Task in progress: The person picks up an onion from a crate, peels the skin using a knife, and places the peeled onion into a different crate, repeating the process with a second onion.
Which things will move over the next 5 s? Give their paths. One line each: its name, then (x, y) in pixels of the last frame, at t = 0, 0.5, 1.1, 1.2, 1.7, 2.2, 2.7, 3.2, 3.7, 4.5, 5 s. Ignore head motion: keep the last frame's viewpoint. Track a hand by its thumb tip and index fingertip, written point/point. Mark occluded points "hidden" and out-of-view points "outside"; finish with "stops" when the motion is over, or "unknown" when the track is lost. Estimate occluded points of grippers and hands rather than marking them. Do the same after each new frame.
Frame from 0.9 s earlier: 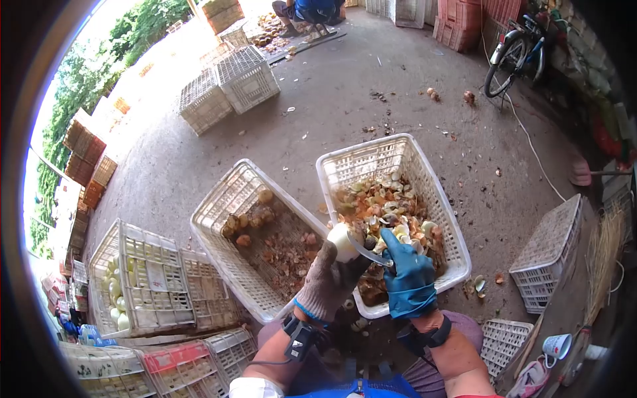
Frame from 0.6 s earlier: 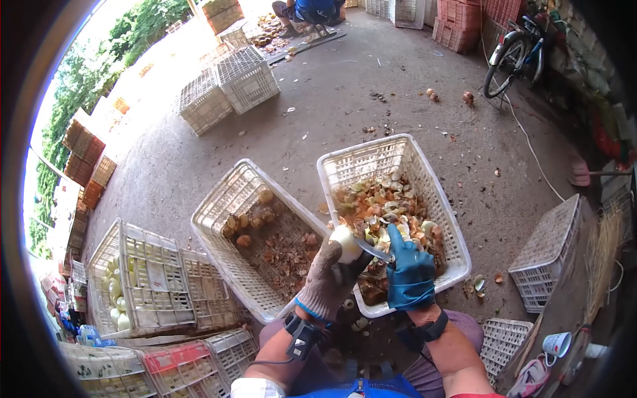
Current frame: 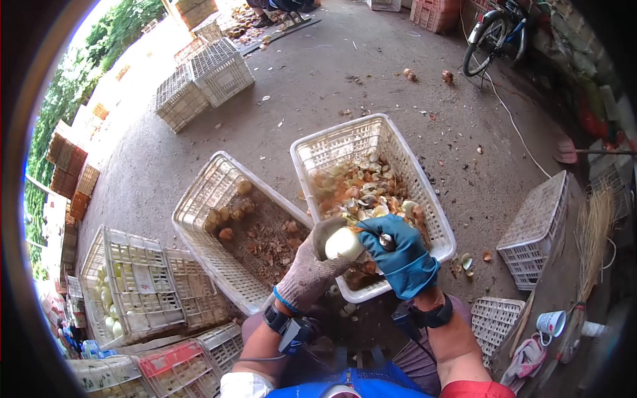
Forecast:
white onion: (342, 246) (355, 245) (359, 253) (356, 251) (325, 230) (315, 227) (314, 227) (324, 226) (327, 232) (330, 232) (345, 251)
curved knife: (378, 236) (386, 234) (394, 212) (396, 210) (359, 240) (352, 240) (364, 222) (351, 244) (361, 238) (370, 230) (393, 217)
left hand: (351, 260)/(344, 223) (360, 255)/(356, 228) (364, 263)/(361, 231) (362, 263)/(362, 229) (307, 229)/(330, 215) (313, 231)/(316, 211) (307, 228)/(314, 210) (297, 224)/(329, 216) (307, 227)/(331, 218) (321, 234)/(335, 211) (352, 265)/(344, 228)
right hand: (363, 238)/(363, 224) (375, 238)/(374, 227) (386, 223)/(387, 213) (387, 222)/(389, 213) (368, 239)/(358, 215) (369, 246)/(358, 213) (353, 237)/(354, 222) (363, 247)/(357, 215) (373, 242)/(365, 215) (359, 249)/(352, 242) (366, 237)/(377, 203)

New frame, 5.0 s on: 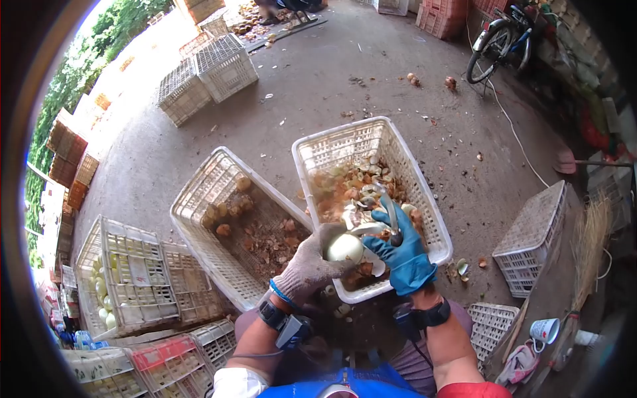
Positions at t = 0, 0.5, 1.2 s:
curved knife: (393, 219) (397, 228) (377, 240)
left hand: (351, 264)/(344, 228) (359, 257)/(344, 222) (361, 274)/(348, 225)
right hand: (366, 238)/(378, 204) (385, 226)/(387, 216) (363, 261)/(362, 234)

